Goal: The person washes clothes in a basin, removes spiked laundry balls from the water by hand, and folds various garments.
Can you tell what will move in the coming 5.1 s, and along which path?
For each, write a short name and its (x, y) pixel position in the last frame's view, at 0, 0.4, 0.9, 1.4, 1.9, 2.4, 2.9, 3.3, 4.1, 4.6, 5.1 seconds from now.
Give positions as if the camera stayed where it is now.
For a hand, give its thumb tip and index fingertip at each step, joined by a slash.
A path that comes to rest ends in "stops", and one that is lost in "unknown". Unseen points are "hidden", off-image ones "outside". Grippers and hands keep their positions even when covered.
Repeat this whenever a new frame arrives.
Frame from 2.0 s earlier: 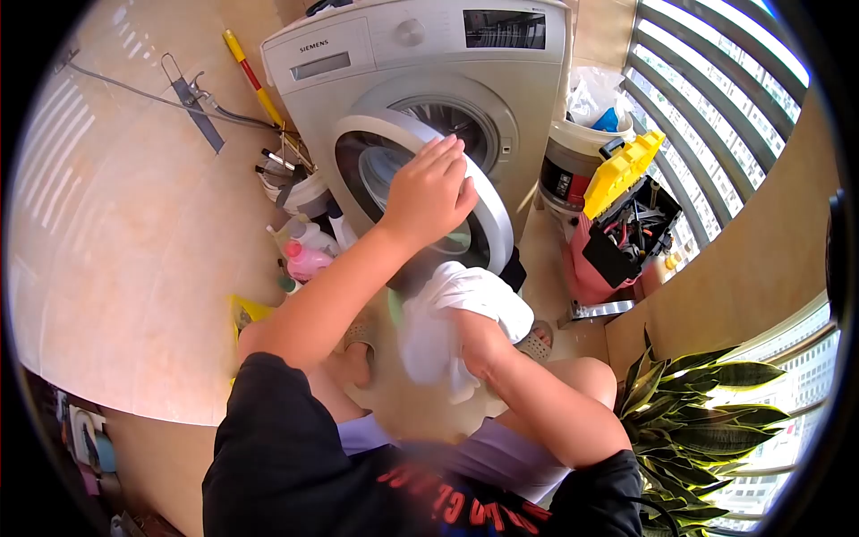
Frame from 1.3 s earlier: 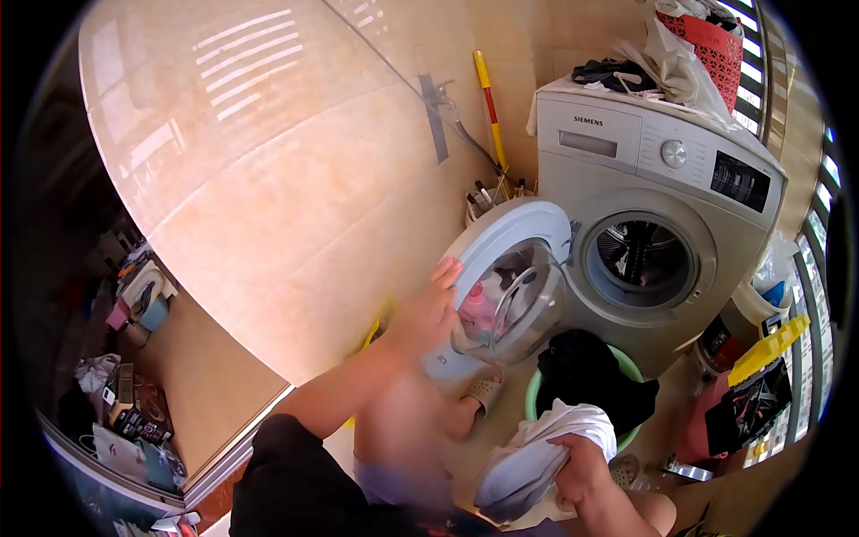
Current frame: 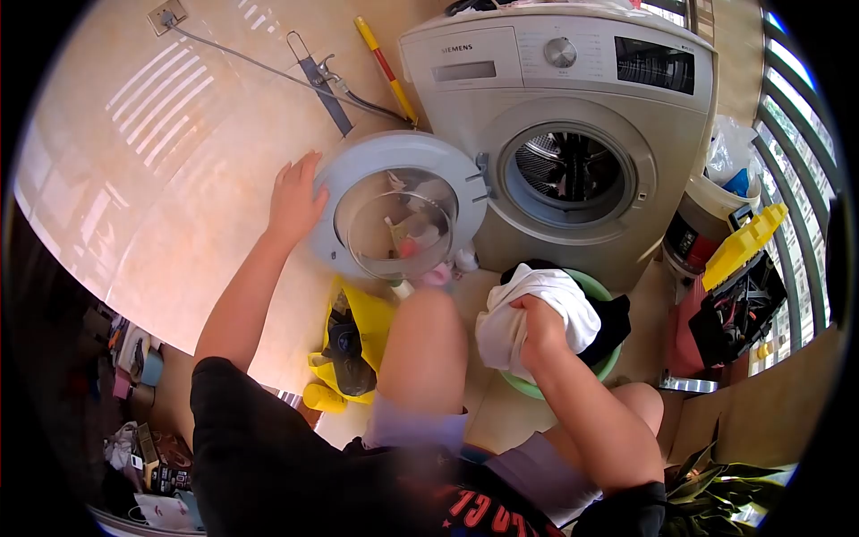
white garment: (534, 320) (506, 316) (505, 289) (518, 296) (521, 296) (601, 280) (645, 306) (640, 310) (596, 252) (598, 301) (597, 343)
black garment: (604, 322) (604, 322) (604, 322) (604, 322) (604, 322) (604, 322) (548, 320) (535, 340) (528, 262) (561, 276) (573, 275)
left hand: (321, 187)/(317, 153) (318, 186)/(323, 162) (215, 32)/(209, 19) (186, 33)/(183, 14) (238, 0)/outside (534, 234)/(537, 223) (574, 344)/(567, 300) (539, 345)/(540, 332) (550, 225)/(561, 211) (515, 186)/(528, 184) (464, 185)/(472, 171)
right hand: (515, 301)/(515, 295) (489, 302)/(489, 293) (490, 274)/(493, 267) (510, 266)/(511, 268) (513, 272)/(514, 273) (631, 251)/(635, 265) (672, 272)/(674, 288) (668, 269)/(670, 283) (551, 288)/(598, 224) (570, 269)/(603, 229) (625, 260)/(652, 238)

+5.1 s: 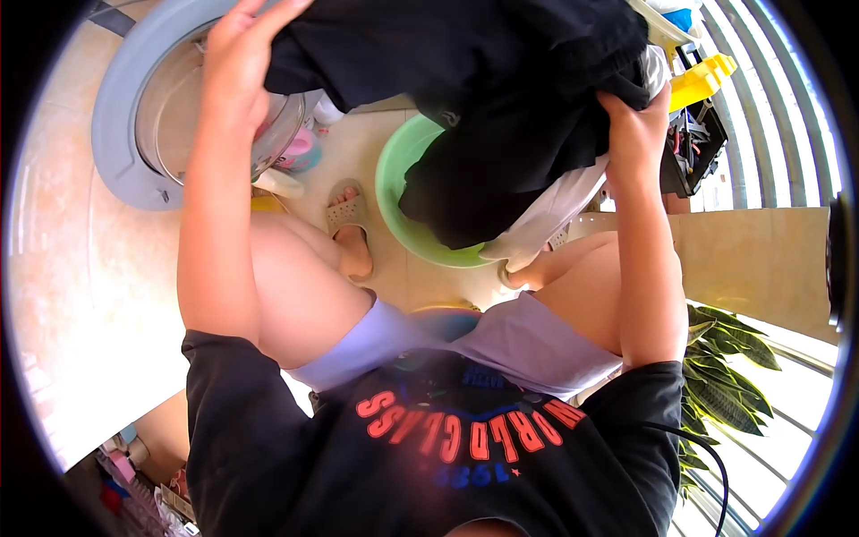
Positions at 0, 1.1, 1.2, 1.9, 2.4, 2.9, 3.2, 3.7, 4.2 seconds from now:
white garment: (570, 199) (509, 178) (519, 180) (608, 126) (634, 149) (627, 151) (610, 145) (526, 270) (548, 246)
black garment: (497, 101) (449, 111) (460, 112) (436, 123) (378, 130) (431, 222) (433, 212) (425, 210) (447, 214)
left hand: outside (496, 117)/(478, 90) (461, 82)/(456, 71) (279, 26)/(319, 7) (317, 83)/(342, 79) (397, 218)/(391, 192) (400, 209)/(381, 152) (411, 211)/(398, 213) (444, 201)/(466, 216)
right hand: (599, 86)/(633, 62) (538, 101)/(526, 94) (529, 85)/(535, 69) (673, 78)/(657, 65) (705, 100)/(684, 84) (703, 104)/(682, 91) (673, 109)/(659, 96) (538, 274)/(521, 265) (522, 262)/(508, 223)

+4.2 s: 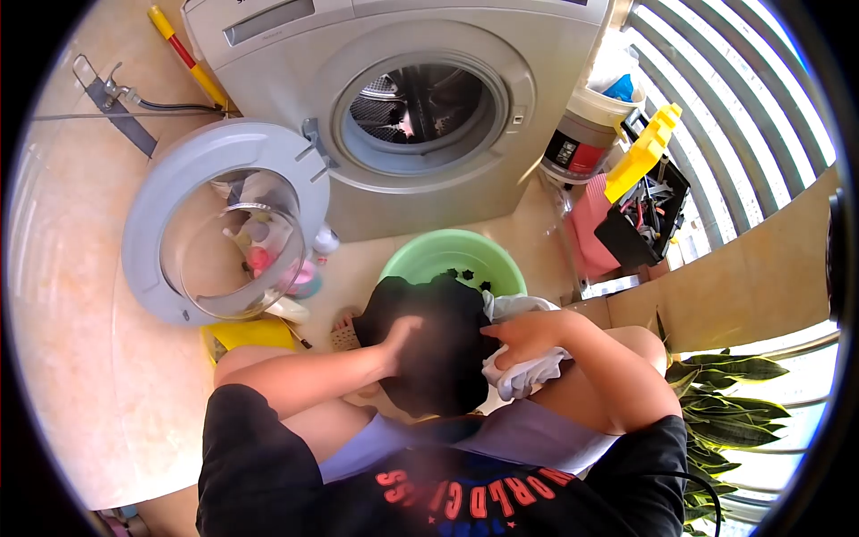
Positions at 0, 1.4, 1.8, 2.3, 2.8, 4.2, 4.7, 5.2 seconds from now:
white garment: (523, 352) (501, 363) (517, 341) stops
black garment: (429, 342) (430, 359) (424, 362) (424, 356) (440, 360) (415, 356) (420, 362) (430, 360)
left hand: (430, 327)/(451, 338) (416, 315)/(434, 324) (427, 342)/(439, 313) (426, 340)/(425, 331) (431, 312)/(426, 304) (417, 328)/(410, 327) (412, 332)/(406, 335) (418, 323)/(415, 330)
right hand: (500, 370)/(488, 337) (457, 336)/(462, 302) (452, 394)/(448, 357) (463, 380)/(464, 371) (495, 386)/(493, 377) (493, 359)/(486, 333) (494, 352)/(489, 337) (418, 305)/(428, 270)

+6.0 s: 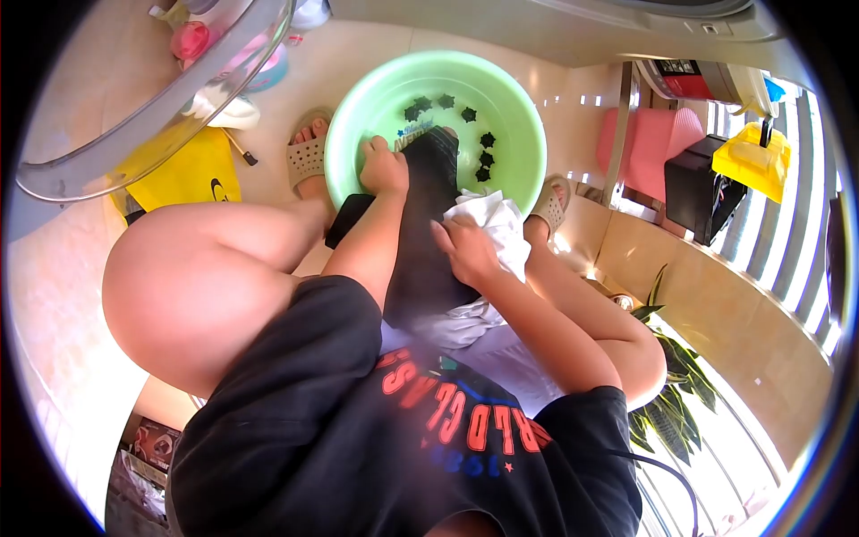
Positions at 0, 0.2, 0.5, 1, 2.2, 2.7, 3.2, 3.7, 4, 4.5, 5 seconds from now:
white garment: (486, 262) (500, 319) stops
black garment: (423, 228) (431, 229) (440, 228) (444, 246) (421, 233) (427, 250) (454, 253) (463, 257) (470, 257) (460, 253) (459, 239)
left hand: (394, 152)/(381, 146) (406, 156)/(392, 146) (433, 163)/(433, 157) (449, 192)/(440, 189) (458, 171)/(455, 153) (464, 179)/(461, 164) (454, 188)/(449, 177) (438, 193)/(437, 195) (466, 200)/(457, 182) (456, 200)/(469, 185) (471, 168)/(467, 173)
right hand: (437, 230)/(444, 224) (442, 205)/(444, 196) (459, 174)/(457, 172) (480, 177)/(498, 167) (414, 108)/(444, 90) (398, 153)/(405, 128) (434, 161)/(436, 135) (487, 205)/(480, 201) (478, 191)/(461, 182) (481, 187)/(484, 187) (483, 174)/(483, 167)

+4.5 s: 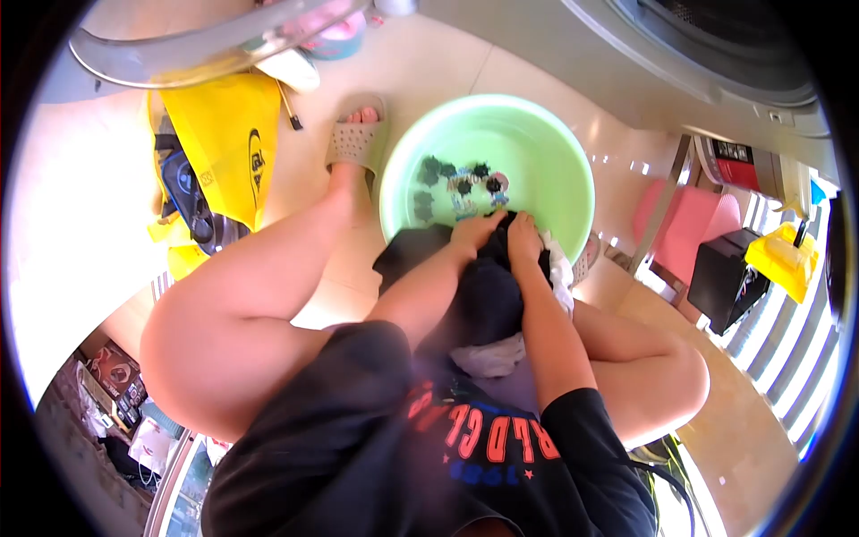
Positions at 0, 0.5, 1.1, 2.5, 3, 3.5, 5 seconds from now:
black garment: (476, 282) (481, 267) (467, 271) (459, 239) (473, 264) (470, 252) (463, 260)
left hand: (488, 227)/(505, 216) (513, 199)/(507, 203) (526, 358)/(512, 290) (500, 304)/(517, 292) (462, 245)/(452, 205) (430, 238)/(375, 200) (447, 309)/(469, 288)
right hand: (516, 222)/(518, 223) (523, 208)/(525, 201) (514, 238)/(533, 225) (500, 252)/(521, 236) (506, 241)/(525, 236) (539, 225)/(553, 228) (448, 297)/(452, 282)

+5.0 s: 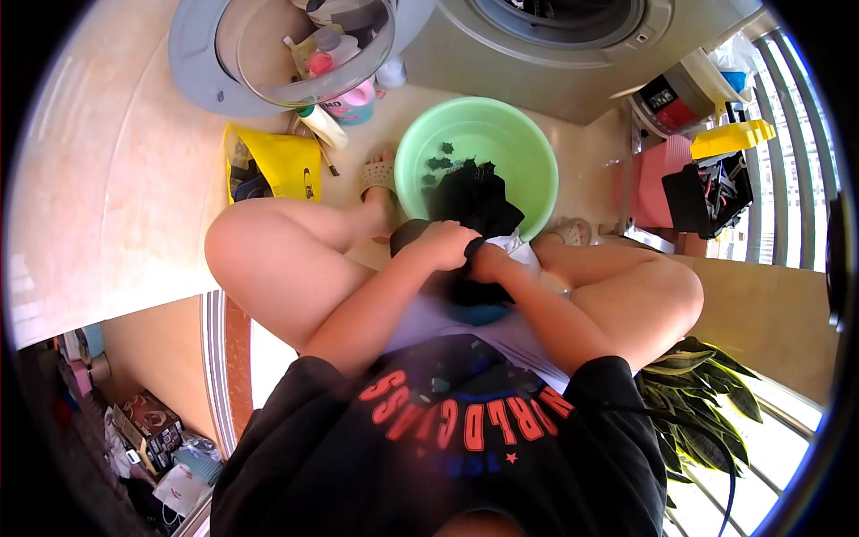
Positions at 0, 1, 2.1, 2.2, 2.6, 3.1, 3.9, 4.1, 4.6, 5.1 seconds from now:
black garment: (467, 228) (447, 239) (422, 251) (420, 249) (451, 238) stops
black spiked laundry ball: hidden hidden hidden hidden (484, 84) (565, 41) (582, 56) (595, 95) hidden hidden
left hand: (460, 257)/(474, 241) (404, 207)/(401, 215) (406, 265)/(404, 263) (417, 266)/(415, 265) (476, 109)/(473, 81) (550, 72)/(553, 8) (556, 68)/(574, 47) (569, 98)/(580, 86) (541, 59)/outside (482, 127)/(488, 108)
right hand: (465, 271)/(467, 261) (479, 201)/(486, 209) (424, 239)/(428, 249) (428, 262)/(437, 259) (488, 101)/(477, 80) (592, 76)/(606, 45) (592, 77)/(611, 64) (602, 110)/(621, 109) (564, 101)/(555, 63) (539, 145)/(530, 117)

